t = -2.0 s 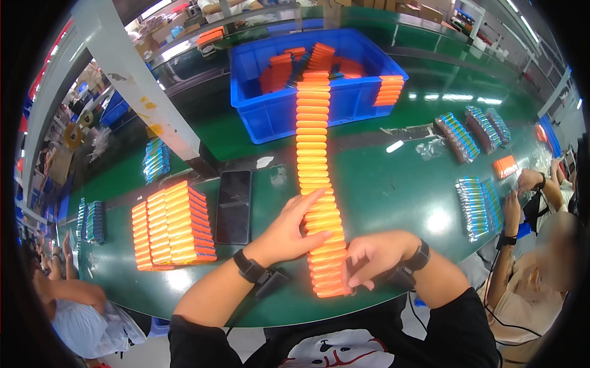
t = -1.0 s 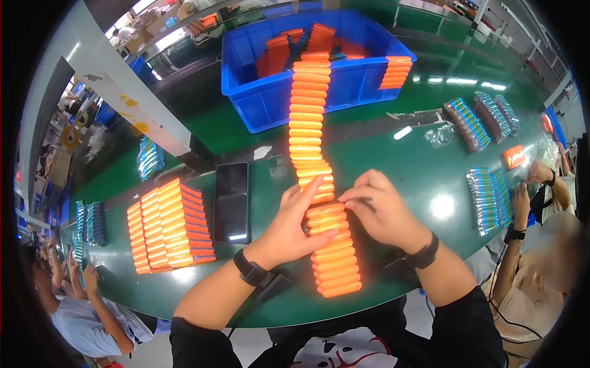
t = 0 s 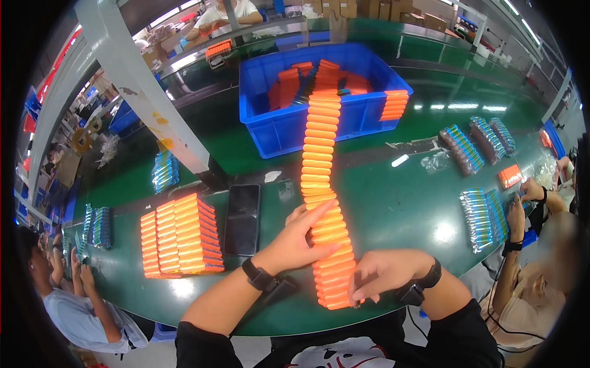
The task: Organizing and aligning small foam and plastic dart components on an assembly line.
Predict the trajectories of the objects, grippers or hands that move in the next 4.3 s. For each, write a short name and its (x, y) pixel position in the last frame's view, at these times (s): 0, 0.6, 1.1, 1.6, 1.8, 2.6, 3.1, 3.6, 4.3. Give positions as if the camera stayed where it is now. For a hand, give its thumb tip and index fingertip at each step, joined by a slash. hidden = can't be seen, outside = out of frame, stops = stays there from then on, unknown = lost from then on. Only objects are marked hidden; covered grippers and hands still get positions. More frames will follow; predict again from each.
long strip of orange foam dart packs: (317, 189) (319, 188) (318, 187) (316, 176) (315, 170) (332, 183) (323, 190) (322, 188) (329, 187)
small dark cutting blade: (356, 287) (353, 224) (353, 227) (361, 218) (359, 219) (359, 271) (361, 279) (349, 223) (360, 288)
right hand: (355, 299)/(353, 304) (341, 230)/(332, 223) (342, 232)/(333, 226) (349, 225)/(343, 218) (348, 225)/(343, 219) (356, 277)/(352, 283) (363, 288)/(362, 293) (339, 229)/(331, 222) (359, 298)/(358, 302)

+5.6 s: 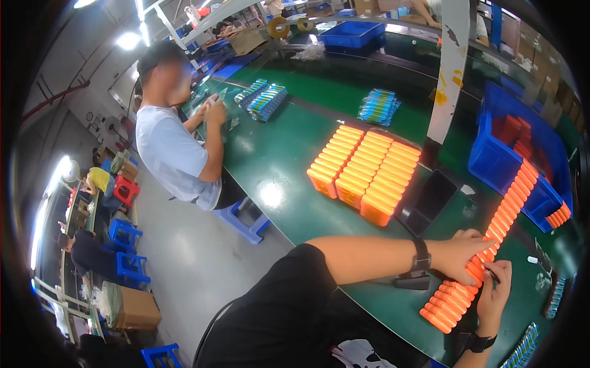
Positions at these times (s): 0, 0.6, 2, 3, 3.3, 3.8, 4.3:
long strip of orange foam dart packs: (499, 227) (503, 229) (495, 222) (492, 228) (491, 231) (492, 228) (501, 198)
small dark cutting blade: (491, 274) (507, 276) (492, 274) (453, 322) (453, 318) (484, 275) (504, 275)
right hand: (486, 274)/(484, 266) (503, 274)/(501, 271) (484, 274)/(487, 268) (449, 330)/(441, 332) (448, 328)/(441, 330) (477, 272)/(478, 263) (496, 273)/(494, 267)

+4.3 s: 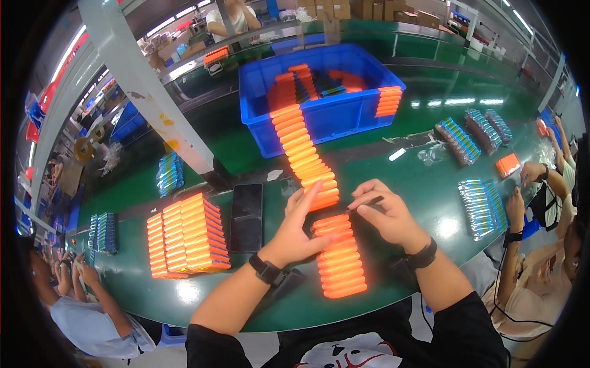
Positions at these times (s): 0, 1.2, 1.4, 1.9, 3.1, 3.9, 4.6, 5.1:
long strip of orange foam dart packs: (301, 155) (318, 179) (314, 177) (323, 183) (300, 152) (321, 187) (313, 180) (333, 169)
small dark cutting blade: (369, 202) (350, 218) (355, 211) (365, 245) (361, 206) (366, 270) (353, 214) (367, 227)
left hand: (335, 242)/(320, 185) (338, 248)/(324, 192) (336, 248)/(322, 192) (341, 261)/(328, 198) (334, 247)/(320, 192) (336, 240)/(326, 196) (336, 239)/(328, 192) (345, 266)/(344, 210)
right hand: (358, 210)/(351, 208) (343, 220)/(335, 215) (349, 216)/(342, 211) (365, 260)/(361, 266) (355, 213)/(348, 207) (369, 283)/(366, 289) (346, 220)/(339, 214) (363, 233)/(357, 239)

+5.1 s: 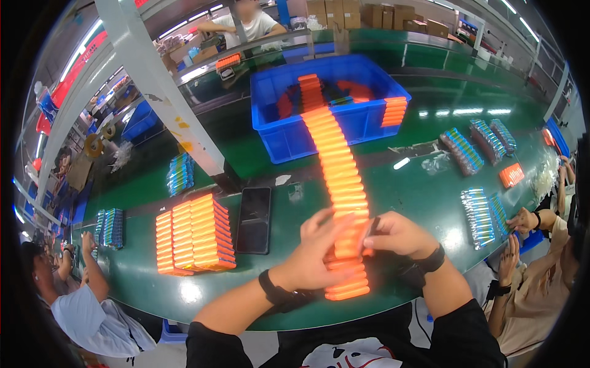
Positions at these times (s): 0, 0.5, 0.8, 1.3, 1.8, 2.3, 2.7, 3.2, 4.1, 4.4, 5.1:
long strip of orange foam dart packs: (341, 175) (328, 188) (325, 186) (325, 183) (332, 180) (330, 188) (330, 187) (330, 181) (339, 168) (325, 182) (330, 180)
small dark cutting blade: (372, 232) (368, 276) (370, 221) (362, 219) (367, 246) (369, 274) (368, 212) (366, 218) (382, 227) (373, 268) (360, 222)
left hand: (349, 269)/(349, 214) (339, 242)/(332, 198) (339, 242)/(332, 198) (338, 244)/(330, 196) (343, 261)/(344, 207) (340, 243)/(333, 206) (343, 244)/(332, 200) (345, 245)/(333, 198) (349, 269)/(354, 214) (342, 241)/(333, 199) (346, 242)/(337, 199)
right hand: (367, 238)/(361, 243) (368, 286)/(365, 291) (358, 244)/(353, 246) (356, 223)/(349, 217) (366, 260)/(361, 264) (370, 286)/(368, 291) (356, 223)/(349, 221) (360, 224)/(351, 218) (375, 240)/(368, 244) (372, 281)/(369, 286) (352, 226)/(343, 219)

